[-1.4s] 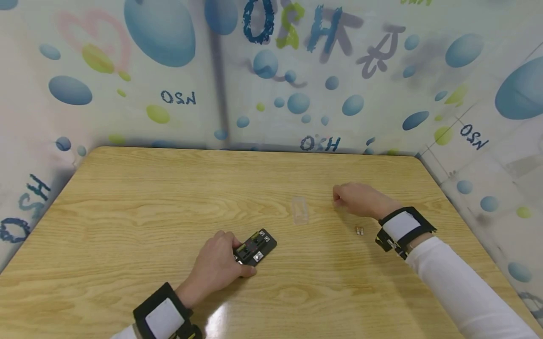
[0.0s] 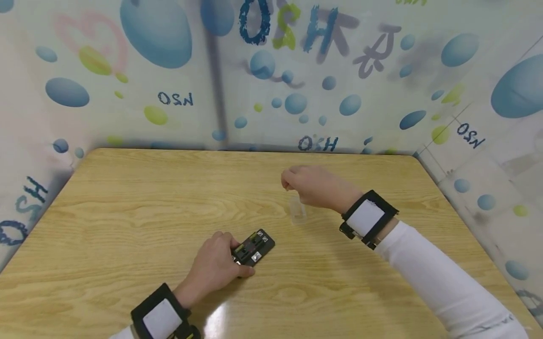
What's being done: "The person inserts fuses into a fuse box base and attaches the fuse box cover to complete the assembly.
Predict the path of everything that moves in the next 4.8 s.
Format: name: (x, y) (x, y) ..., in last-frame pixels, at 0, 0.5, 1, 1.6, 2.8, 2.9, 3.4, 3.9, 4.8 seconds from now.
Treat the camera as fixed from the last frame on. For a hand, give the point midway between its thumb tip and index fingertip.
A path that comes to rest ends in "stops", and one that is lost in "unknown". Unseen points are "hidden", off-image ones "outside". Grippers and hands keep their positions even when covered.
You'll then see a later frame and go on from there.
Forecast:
right hand: (287, 188) (267, 203) (249, 228) (242, 255) (243, 254) (244, 254) (241, 258) (238, 254) (237, 257)

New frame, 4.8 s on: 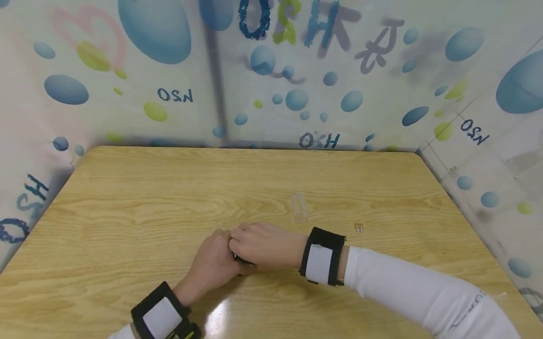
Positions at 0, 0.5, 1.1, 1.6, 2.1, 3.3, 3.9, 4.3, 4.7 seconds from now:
right hand: (237, 254) (237, 250) (238, 250) (240, 255) (245, 253) (279, 205) (301, 195) (315, 198) (325, 204)

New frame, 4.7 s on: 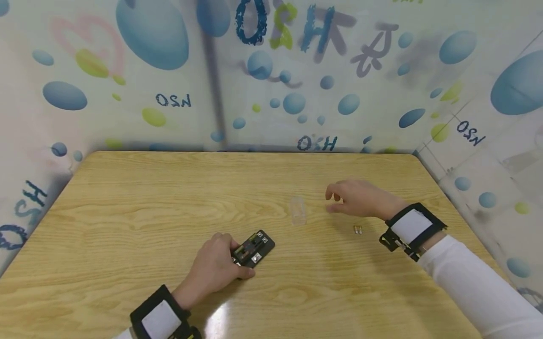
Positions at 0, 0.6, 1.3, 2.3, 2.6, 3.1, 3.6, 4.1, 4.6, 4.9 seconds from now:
small amber blade fuse: (358, 230) (358, 230) hidden (361, 232) (358, 228) (345, 214) (340, 204) (334, 200) (320, 194) (307, 195)
right hand: (324, 206) (344, 221) (352, 227) (353, 229) (350, 226) (335, 211) (330, 204) (326, 198) (313, 192) (301, 194)

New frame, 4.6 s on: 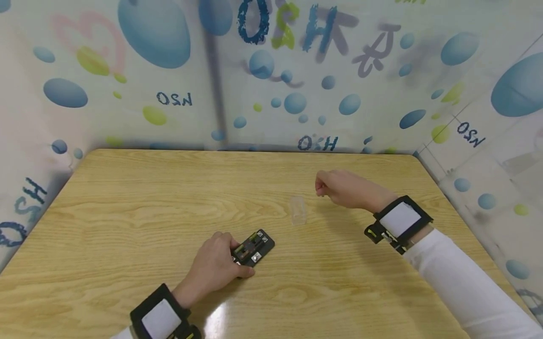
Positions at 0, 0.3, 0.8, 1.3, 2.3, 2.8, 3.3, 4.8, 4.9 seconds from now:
small amber blade fuse: (322, 194) (308, 194) (293, 195) (274, 207) hidden hidden hidden hidden hidden
right hand: (314, 192) (302, 194) (285, 197) (266, 208) (254, 229) (255, 239) (255, 243) (253, 247) (252, 246)

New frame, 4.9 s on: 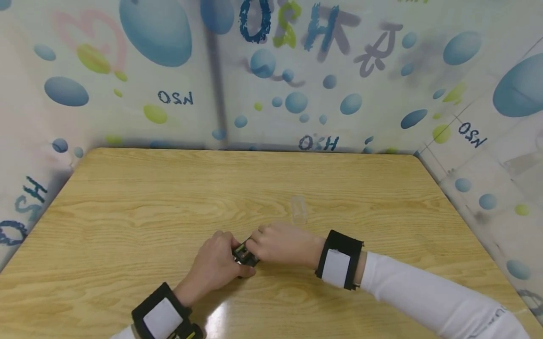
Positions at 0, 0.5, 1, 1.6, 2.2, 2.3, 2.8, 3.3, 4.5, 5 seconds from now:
right hand: (253, 246) (250, 241) (250, 241) (250, 241) (251, 245) (251, 245) (254, 246) (252, 247) (267, 200) (279, 193)

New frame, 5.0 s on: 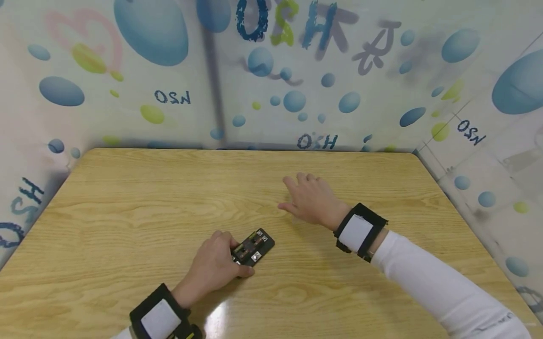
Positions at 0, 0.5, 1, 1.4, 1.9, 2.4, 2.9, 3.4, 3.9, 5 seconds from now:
clear plastic fuse box cover: hidden hidden hidden hidden hidden hidden hidden (294, 202) (294, 193) (287, 177)
right hand: (277, 193) (282, 200) (287, 205) (288, 204) (288, 205) (290, 203) (288, 205) (286, 198) (285, 189) (280, 175)

